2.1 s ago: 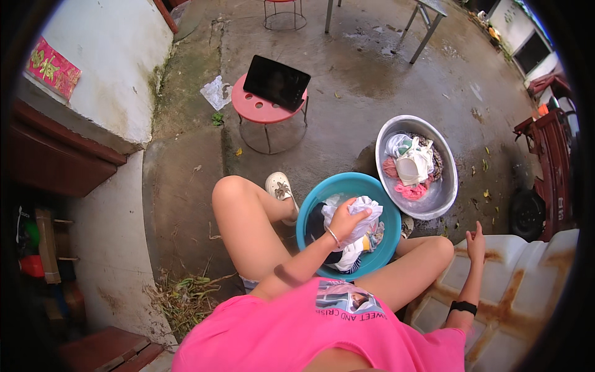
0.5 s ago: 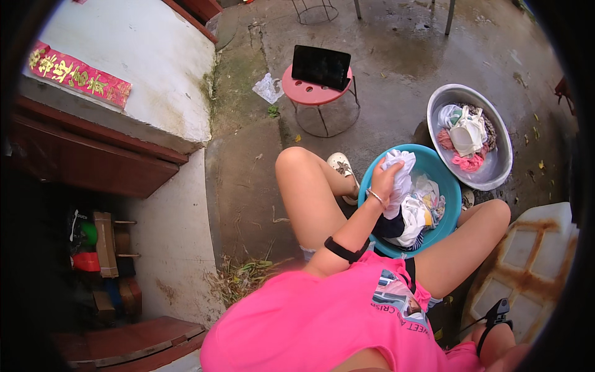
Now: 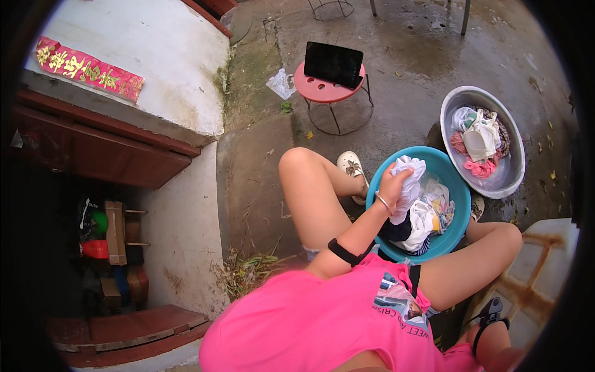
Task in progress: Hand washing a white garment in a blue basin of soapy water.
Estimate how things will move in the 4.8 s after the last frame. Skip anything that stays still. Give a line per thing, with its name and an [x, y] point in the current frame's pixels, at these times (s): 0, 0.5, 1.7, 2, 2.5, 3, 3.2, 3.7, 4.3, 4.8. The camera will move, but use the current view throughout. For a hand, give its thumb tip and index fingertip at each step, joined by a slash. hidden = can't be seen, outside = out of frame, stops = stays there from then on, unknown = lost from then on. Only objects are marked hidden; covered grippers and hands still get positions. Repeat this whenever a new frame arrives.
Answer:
white garment: [403, 183] [401, 184] [412, 205] [430, 207] [398, 219] [415, 229] [415, 221] [428, 205] [416, 210] [410, 201]
yellow soap bar: hidden hidden [426, 177] [421, 181] [409, 187] [419, 200] [430, 200] [439, 203] [448, 205] [448, 205]

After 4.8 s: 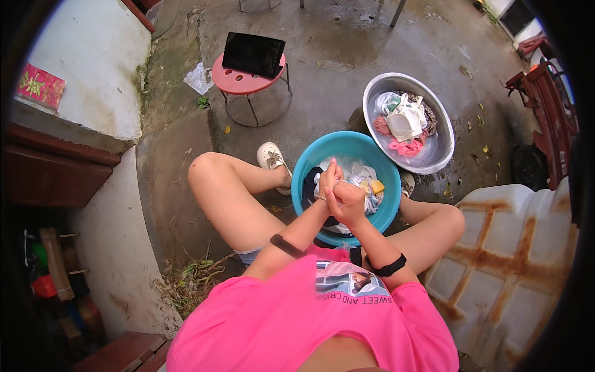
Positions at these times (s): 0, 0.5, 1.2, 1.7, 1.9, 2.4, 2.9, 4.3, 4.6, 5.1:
white garment: [340, 186] [356, 186] [336, 182] [353, 187] [338, 184] [360, 180] [345, 174] [350, 184] [350, 184] [351, 193]
left hand: [333, 158]/[335, 179] [346, 152]/[351, 171] [329, 152]/[335, 167] [342, 157]/[349, 168] [337, 156]/[337, 172] [355, 165]/[355, 166] [327, 151]/[336, 153] [334, 160]/[345, 170] [335, 162]/[342, 173] [344, 152]/[338, 169]
right hand: [336, 178]/[339, 185] [358, 147]/[363, 160] [329, 176]/[339, 181] [350, 156]/[351, 166] [333, 180]/[341, 187] [375, 143]/[364, 155] [360, 159]/[360, 151] [333, 179]/[343, 187] [333, 178]/[344, 189] [347, 170]/[347, 172]

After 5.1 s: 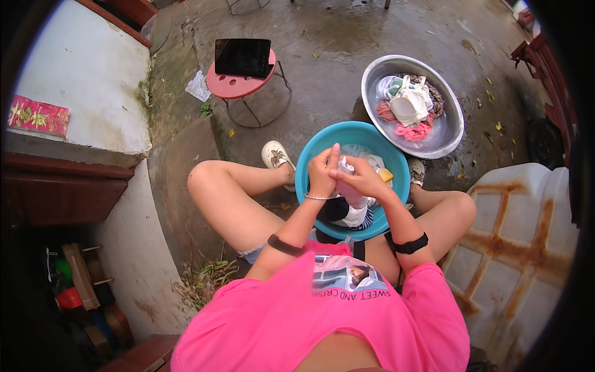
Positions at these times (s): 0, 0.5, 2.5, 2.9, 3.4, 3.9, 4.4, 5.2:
white garment: [349, 186] [334, 183] [347, 195] [351, 182] [355, 171] [360, 172] [350, 178] [344, 185]
left hand: [338, 145]/[335, 162] [317, 147]/[331, 159] [340, 149]/[351, 164] [360, 163]/[359, 164] [326, 142]/[334, 150] [339, 160]/[345, 172] [351, 169]/[348, 167] [333, 146]/[334, 164]
right hand: [341, 163]/[343, 165] [327, 179]/[334, 178] [345, 155]/[356, 165] [367, 142]/[360, 148] [328, 195]/[332, 190] [320, 192]/[331, 195] [352, 171]/[349, 159] [344, 152]/[347, 159]

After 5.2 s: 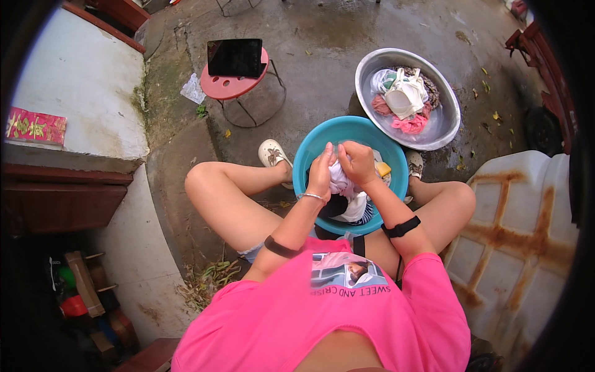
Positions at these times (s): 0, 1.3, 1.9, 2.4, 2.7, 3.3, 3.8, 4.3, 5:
white garment: [340, 179] [336, 166] [338, 178] [345, 174] [337, 162] [345, 173] [341, 186] [341, 168] [354, 163]
left hand: [327, 142]/[329, 159] [326, 141]/[338, 145] [333, 145]/[341, 164] [349, 164]/[344, 164] [325, 137]/[330, 151] [332, 145]/[330, 162] [333, 148]/[337, 161] [346, 155]/[347, 149] [328, 137]/[333, 147]
right hand: [338, 146]/[341, 154] [341, 146]/[345, 147] [327, 165]/[339, 173] [345, 154]/[351, 157] [353, 150]/[350, 138] [322, 179]/[334, 185] [330, 170]/[338, 175] [346, 157]/[343, 153] [315, 196]/[321, 191]

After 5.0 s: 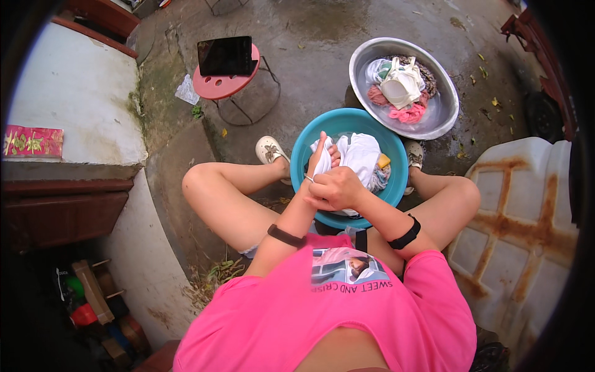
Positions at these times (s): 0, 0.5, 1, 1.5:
white garment: [351, 156] [348, 174] [327, 156] [344, 156]
left hand: [324, 130]/[330, 141] [322, 141]/[331, 146] [360, 165]/[350, 139] [329, 137]/[359, 138]
right hand: [313, 192]/[319, 187] [324, 157]/[332, 164] [340, 135]/[341, 130] [317, 173]/[317, 166]

